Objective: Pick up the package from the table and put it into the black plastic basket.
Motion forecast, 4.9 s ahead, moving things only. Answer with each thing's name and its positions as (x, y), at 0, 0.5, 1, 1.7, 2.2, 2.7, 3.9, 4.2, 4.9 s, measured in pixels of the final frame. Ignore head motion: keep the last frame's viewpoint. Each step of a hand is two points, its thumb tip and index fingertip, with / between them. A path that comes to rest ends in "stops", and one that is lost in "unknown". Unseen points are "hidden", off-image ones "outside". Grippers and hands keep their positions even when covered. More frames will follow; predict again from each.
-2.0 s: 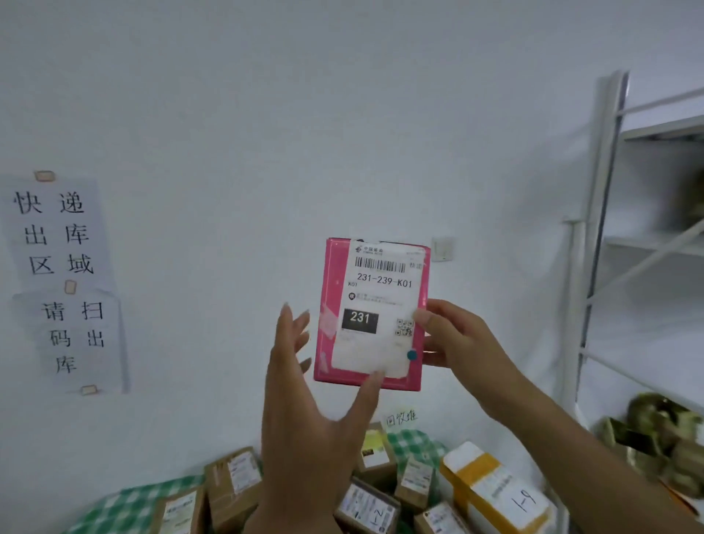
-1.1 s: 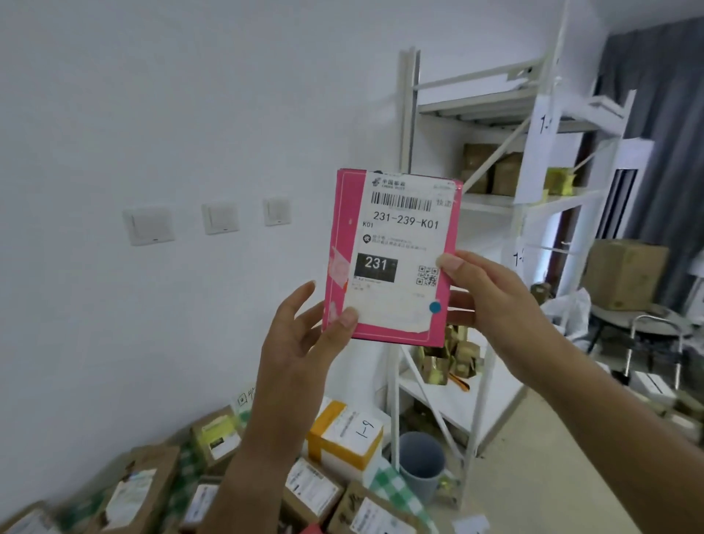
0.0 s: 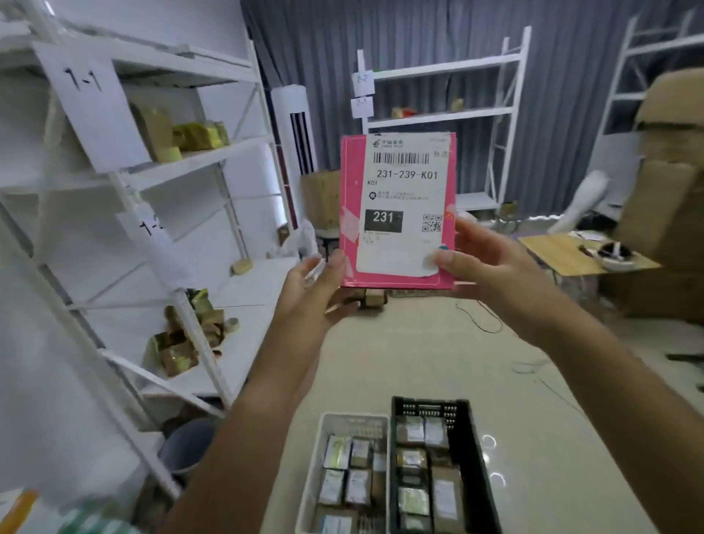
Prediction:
pink package labeled 231: (398, 210) (447, 284) (447, 328) (437, 454) (433, 463) (426, 472) (416, 487) stops
left hand: (341, 258)/(330, 257) (409, 295)/(410, 299) (420, 324)/(419, 333) (424, 448)/(417, 449) (423, 462)/(416, 465) (414, 456)/(413, 461) (419, 468)/(417, 468) (420, 487)/(414, 476) (410, 509)/(404, 503)
right hand: (432, 252)/(428, 210) (461, 304)/(464, 281) (452, 334)/(459, 321) (448, 460)/(449, 452) (443, 475)/(438, 467) (435, 481)/(431, 476) (430, 482)/(432, 478) (444, 484)/(444, 471) (431, 512)/(431, 506)

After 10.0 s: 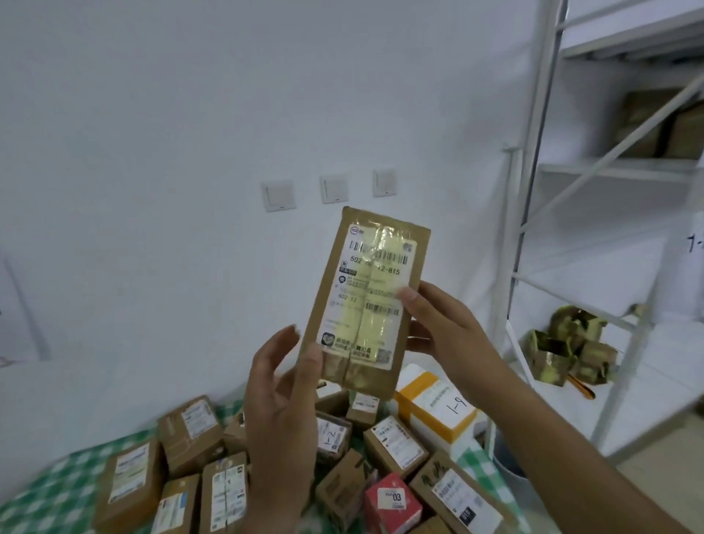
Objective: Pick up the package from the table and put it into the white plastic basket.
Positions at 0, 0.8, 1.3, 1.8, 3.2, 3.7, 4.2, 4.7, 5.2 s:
brown cardboard package with yellow-taped label: (365, 302) (388, 326) (497, 354) outside outside outside outside outside outside
left hand: (325, 347)/(301, 326) (367, 426)/(341, 369) (466, 448)/(456, 397) outside outside outside outside outside outside
right hand: (406, 289)/(386, 280) (422, 299)/(402, 304) (540, 327)/(508, 334) outside unknown

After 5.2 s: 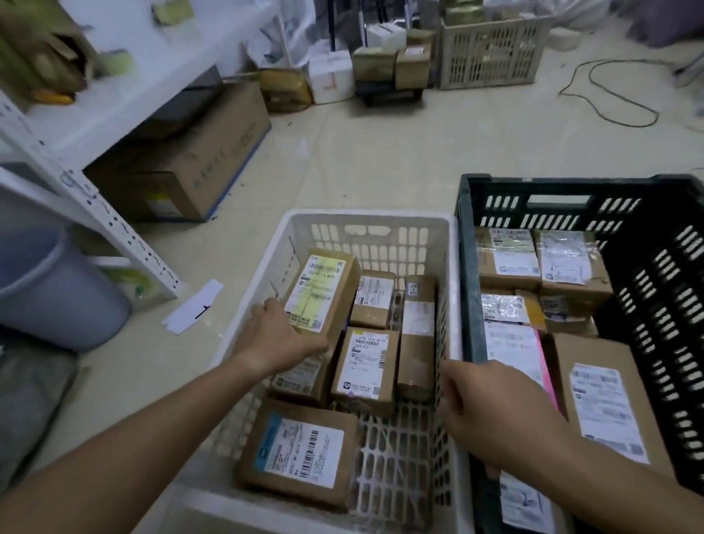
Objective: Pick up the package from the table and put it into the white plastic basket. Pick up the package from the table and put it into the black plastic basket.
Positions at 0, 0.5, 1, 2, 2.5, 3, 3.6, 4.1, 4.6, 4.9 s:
brown cardboard package with yellow-taped label: (319, 295) (322, 283) (322, 280) (317, 282) stops
left hand: (331, 346)/(289, 312) (338, 318)/(298, 299) (340, 307)/(299, 289) (284, 346)/(259, 309) (267, 364)/(258, 334) unknown
right hand: (448, 398)/(457, 402) (433, 391)/(460, 380) (431, 391)/(461, 382) (440, 386)/(460, 374) (443, 390)/(463, 381) unknown

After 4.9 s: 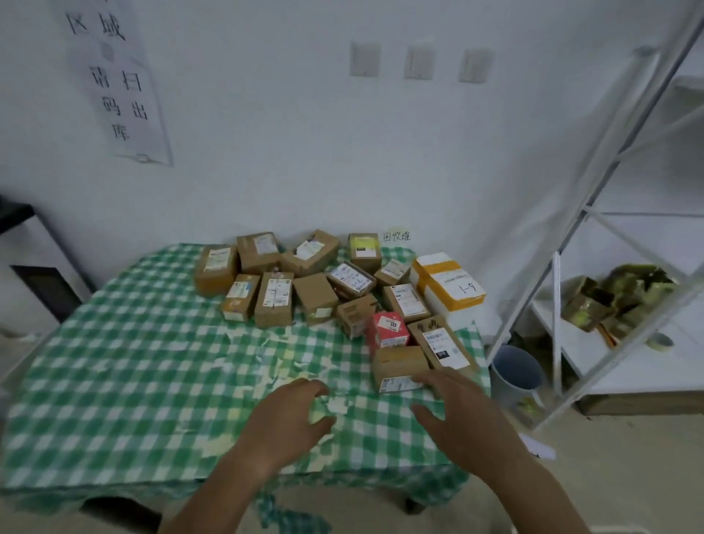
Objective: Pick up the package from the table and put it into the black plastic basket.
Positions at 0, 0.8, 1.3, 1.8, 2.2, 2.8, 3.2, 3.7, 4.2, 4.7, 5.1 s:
red package with white label marked 1-2: (388, 330) (391, 331) (385, 293) (466, 156) (501, 126) (637, 112) outside outside (589, 122) (645, 192) outside
left hand: (336, 415)/(330, 385) (393, 342)/(389, 306) (400, 294)/(389, 275) (484, 74)/(466, 117) (495, 61)/(490, 89) (627, 129)/(602, 114) outside/(677, 123) (688, 155)/(675, 142) (549, 141)/(552, 125) (572, 200)/(592, 199) outside
right hand: (408, 400)/(409, 373) (483, 379)/(484, 364) (528, 369)/(530, 354) (510, 163)/(496, 149) (559, 114)/(545, 118) (682, 113)/(644, 132) outside outside (596, 126)/(594, 141) (628, 191)/(649, 210) outside

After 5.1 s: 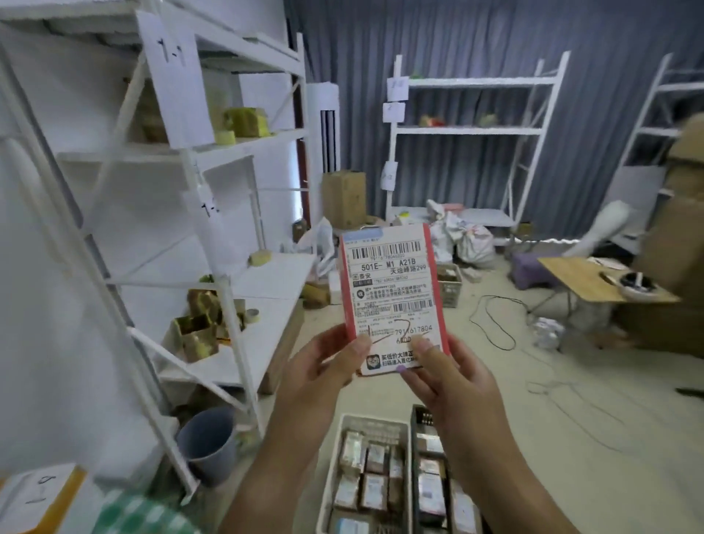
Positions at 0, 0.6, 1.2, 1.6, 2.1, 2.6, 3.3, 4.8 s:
red package with white label marked 1-2: (393, 298) outside (594, 270) (574, 261) (581, 326) (501, 433) (465, 451) (437, 437)
left hand: (366, 340)/(367, 315) (684, 336)/(650, 330) (554, 302)/(549, 309) (547, 298)/(547, 303) (562, 357)/(543, 362) (490, 446)/(481, 447) (435, 446)/(437, 450) (435, 446)/(436, 447)
right hand: (412, 341)/(417, 318) outside/(692, 342) (584, 314)/(571, 316) (571, 308)/(563, 309) (572, 362)/(563, 364) (499, 451)/(493, 449) (466, 462)/(464, 464) (441, 440)/(445, 439)

